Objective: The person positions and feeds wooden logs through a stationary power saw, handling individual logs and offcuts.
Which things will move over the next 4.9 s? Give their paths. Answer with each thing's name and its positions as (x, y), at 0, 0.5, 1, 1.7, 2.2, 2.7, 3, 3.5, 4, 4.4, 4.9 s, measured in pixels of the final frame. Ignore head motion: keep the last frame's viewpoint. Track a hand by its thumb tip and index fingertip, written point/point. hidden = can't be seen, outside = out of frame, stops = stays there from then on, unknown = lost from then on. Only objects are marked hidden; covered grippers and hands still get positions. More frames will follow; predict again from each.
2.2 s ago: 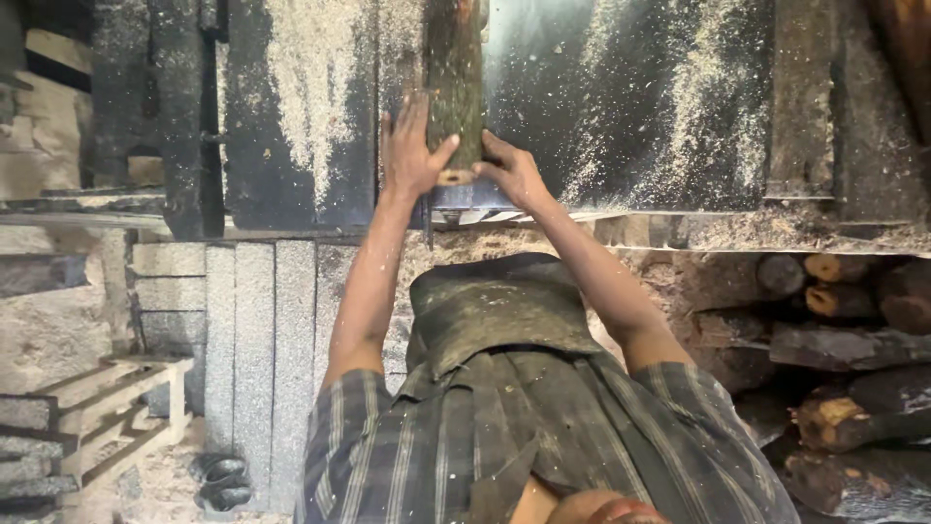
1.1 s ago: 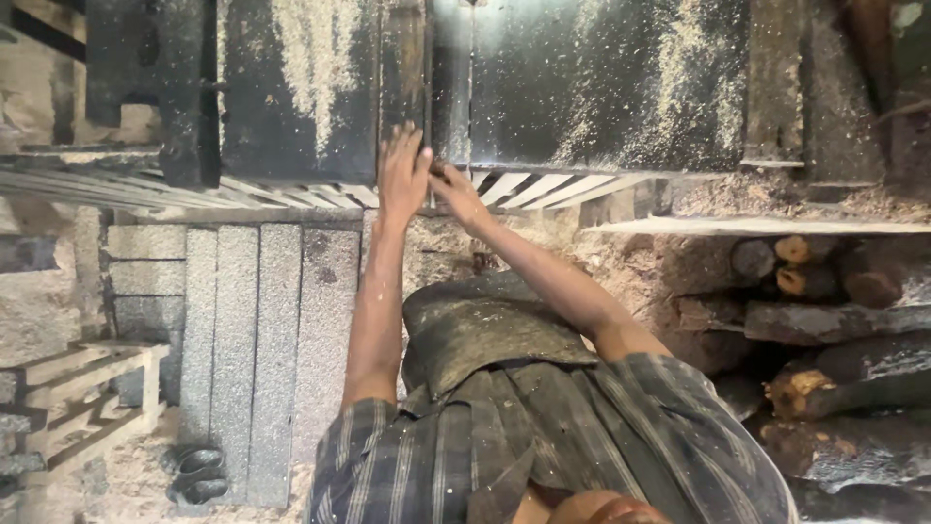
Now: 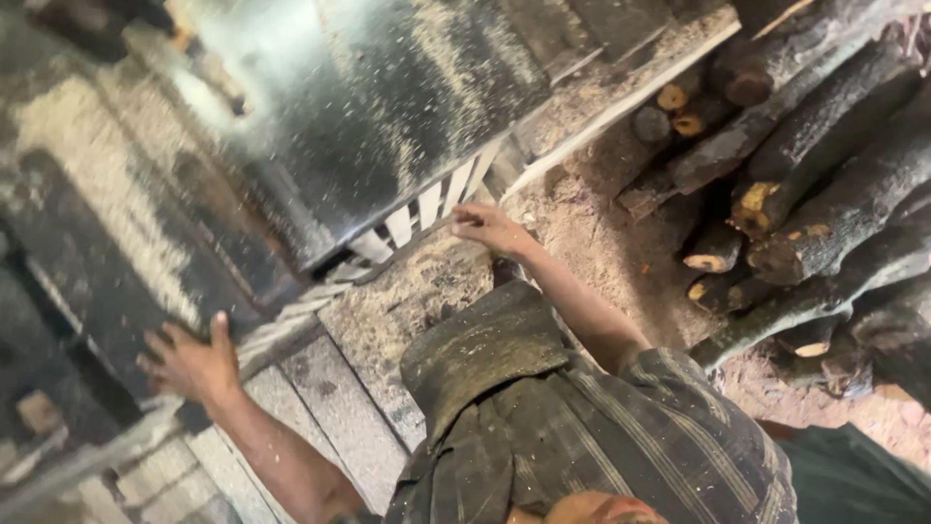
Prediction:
dark log with orange knot: hidden hidden hidden outside outside (517, 1) outside outside (478, 56) (479, 136) (533, 267)
left hand: (226, 318)/(171, 322) (401, 209)/(369, 187) (485, 106)/(470, 77) (534, 97)/(505, 66) (493, 88)/(460, 70) (539, 31)/outside (509, 33)/(426, 2) (477, 35)/(413, 15) (507, 130)/(431, 112) (536, 293)/(500, 260) (424, 218)/(462, 198)
right hand: (454, 233)/(451, 211) (826, 139)/(840, 134) (817, 34)/(828, 5) outside (600, 37)/(665, 4) (562, 78)/(601, 40) (526, 50)/(546, 14) (475, 41)/(484, 18) (528, 153)/(512, 151) (563, 250)/(532, 252) (606, 386)/(583, 383)

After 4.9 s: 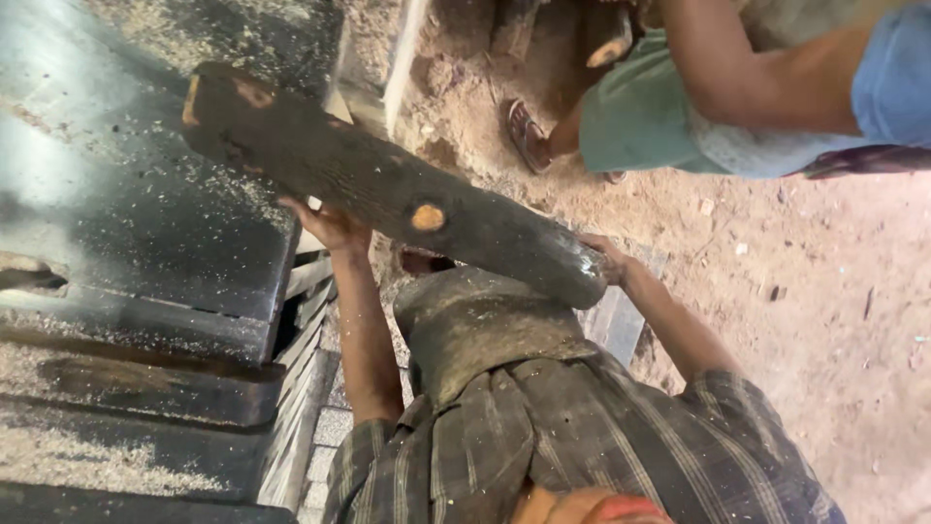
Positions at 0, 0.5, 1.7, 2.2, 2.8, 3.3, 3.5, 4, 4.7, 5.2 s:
dark log with orange knot: (393, 186) (415, 237) (577, 181) (629, 65) (810, 33) hidden hidden hidden hidden hidden
left hand: (282, 204)/(318, 158) (303, 193)/(331, 151) (476, 132)/(514, 138) (458, 172)/(465, 176) (413, 48)/(386, 28) (404, 6)/outside outside outside outside (514, 43)/(475, 56)
right hand: (575, 232)/(555, 241) (570, 256)/(558, 263) (638, 284)/(617, 279) (627, 202)/(593, 198) outside outside outside outside outside (544, 17)/outside

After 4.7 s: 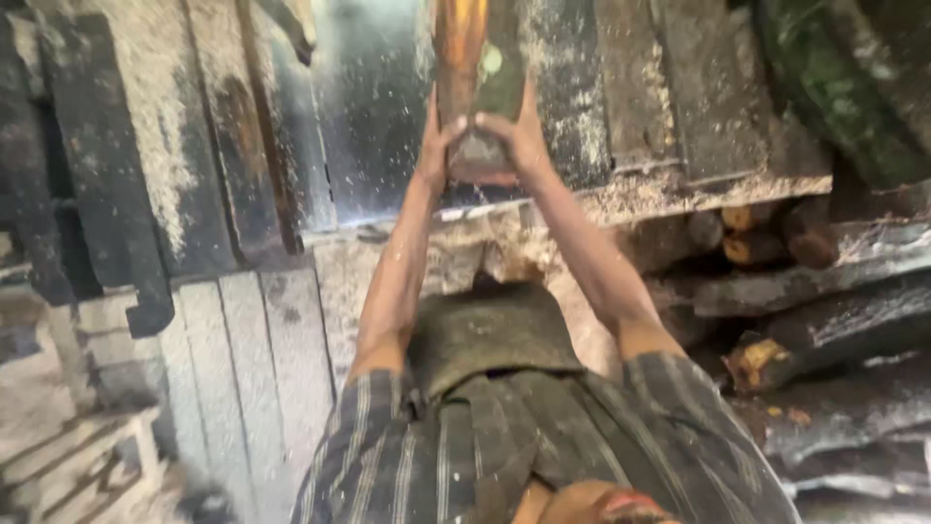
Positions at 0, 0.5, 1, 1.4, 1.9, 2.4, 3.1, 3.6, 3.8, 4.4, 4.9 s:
thick mossy log with orange patch: (480, 73) (423, 197) (380, 253) (340, 238) (326, 219) (306, 186) (293, 153) (299, 165) (306, 157) (322, 107) (321, 55)
left hand: (461, 130)/(440, 95) (417, 305)/(409, 266) (412, 384)/(391, 337) (379, 367)/(364, 320) (369, 350)/(354, 303) (356, 311)/(345, 269) (339, 246)/(325, 212) (313, 193)/(301, 165) (306, 169)/(290, 153) (229, 145)/(217, 126) (255, 180)/(216, 160)
right hand: (479, 129)/(508, 72) (446, 322)/(479, 252) (429, 410)/(459, 320) (411, 379)/(434, 298) (401, 364)/(433, 282) (384, 327)/(413, 249) (362, 263)/(393, 185) (346, 203)/(369, 129) (342, 185)/(365, 111) (352, 89)/(377, 33) outside

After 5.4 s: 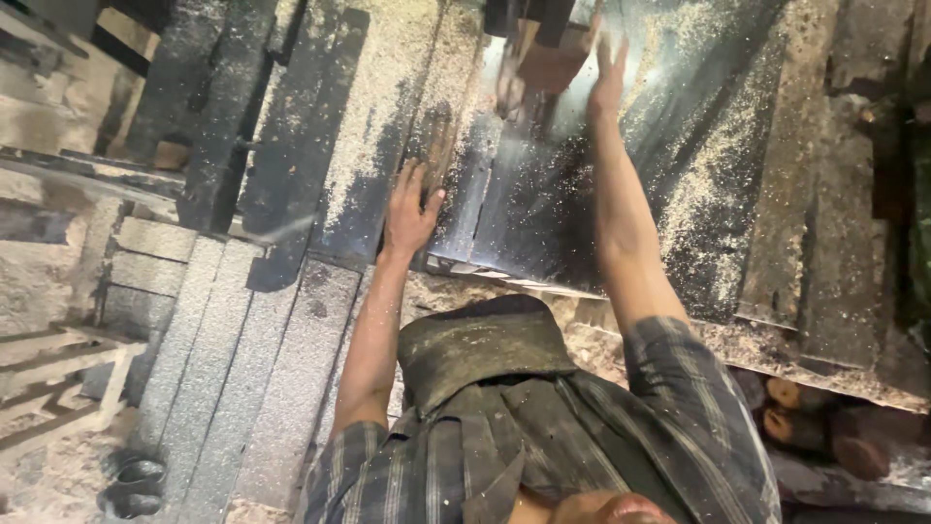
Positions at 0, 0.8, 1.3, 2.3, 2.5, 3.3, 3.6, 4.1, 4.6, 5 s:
thick mossy log with orange patch: (550, 51) (618, 83) (633, 228) (529, 339) (534, 320) (557, 260) (562, 232) (570, 197) (574, 168) (572, 141)
left hand: (441, 192)/(421, 163) (433, 198)/(416, 170) (496, 257)/(482, 230) (494, 462)/(473, 403) (501, 447)/(477, 389) (525, 383)/(505, 331) (528, 349)/(509, 299) (533, 279)/(512, 239) (515, 211)/(506, 178) (510, 148)/(500, 119)
right hand: (604, 41)/(627, 30) (721, 160)/(747, 146) (612, 232)/(681, 185) (526, 467)/(557, 407) (530, 450)/(564, 394) (557, 381)/(579, 338) (560, 347)/(585, 305) (574, 279)/(594, 245) (585, 222)/(602, 191) (591, 156)/(605, 131)

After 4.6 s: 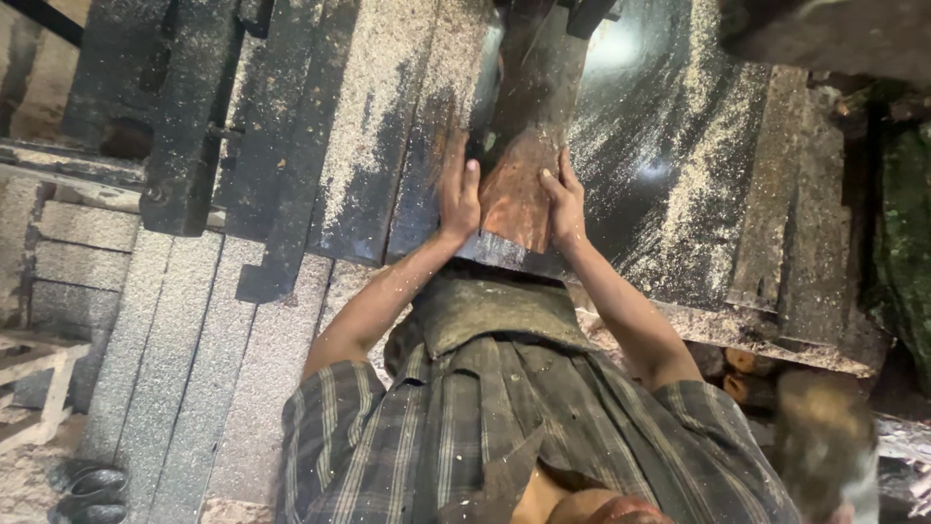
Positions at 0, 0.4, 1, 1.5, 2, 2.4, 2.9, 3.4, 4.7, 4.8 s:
thick mossy log with orange patch: (532, 119) (530, 94) (519, 60) (543, 69) (567, 79) (542, 197) (487, 295) (462, 276) (461, 145) (461, 145)
left hand: (474, 164)/(464, 132) (468, 100)/(457, 71) (376, 140)/(348, 110) (357, 179)/(336, 157) (336, 200)/(319, 180) (388, 254)/(368, 231) (435, 421)/(429, 367) (414, 411)/(409, 358) (424, 232)/(413, 201) (424, 230)/(414, 199)
right hand: (544, 175)/(561, 147) (550, 110)/(564, 86) (554, 31)/(555, 16) (607, 19)/(620, 24) (619, 77)/(639, 75) (514, 199)/(588, 146) (441, 374)/(513, 320) (420, 354)/(486, 297) (457, 298)/(477, 222) (458, 294)/(478, 220)

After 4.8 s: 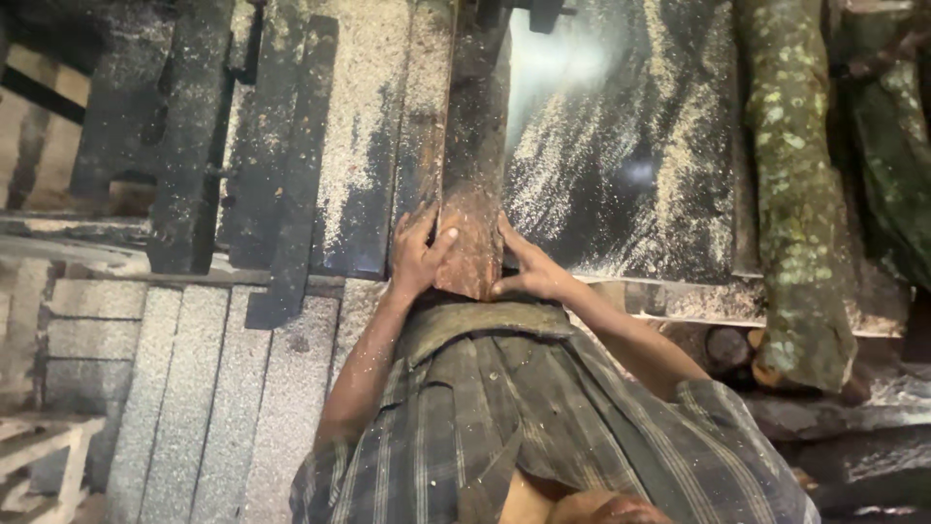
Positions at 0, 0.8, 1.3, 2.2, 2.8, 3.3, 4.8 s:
thick mossy log with orange patch: (474, 146) (474, 171) (461, 136) (452, 74) hidden hidden hidden
left hand: (453, 233)/(437, 205) (440, 302)/(434, 278) (423, 248)/(421, 219) (422, 83)/(414, 81) (444, 214)/(429, 184) (473, 263)/(451, 229) (459, 448)/(460, 426)
right hand: (496, 291)/(502, 215) (497, 317)/(498, 275) (485, 259)/(485, 218) (514, 217)/(515, 201) (873, 419)/(811, 377) (857, 375)/(821, 339) (443, 440)/(483, 377)

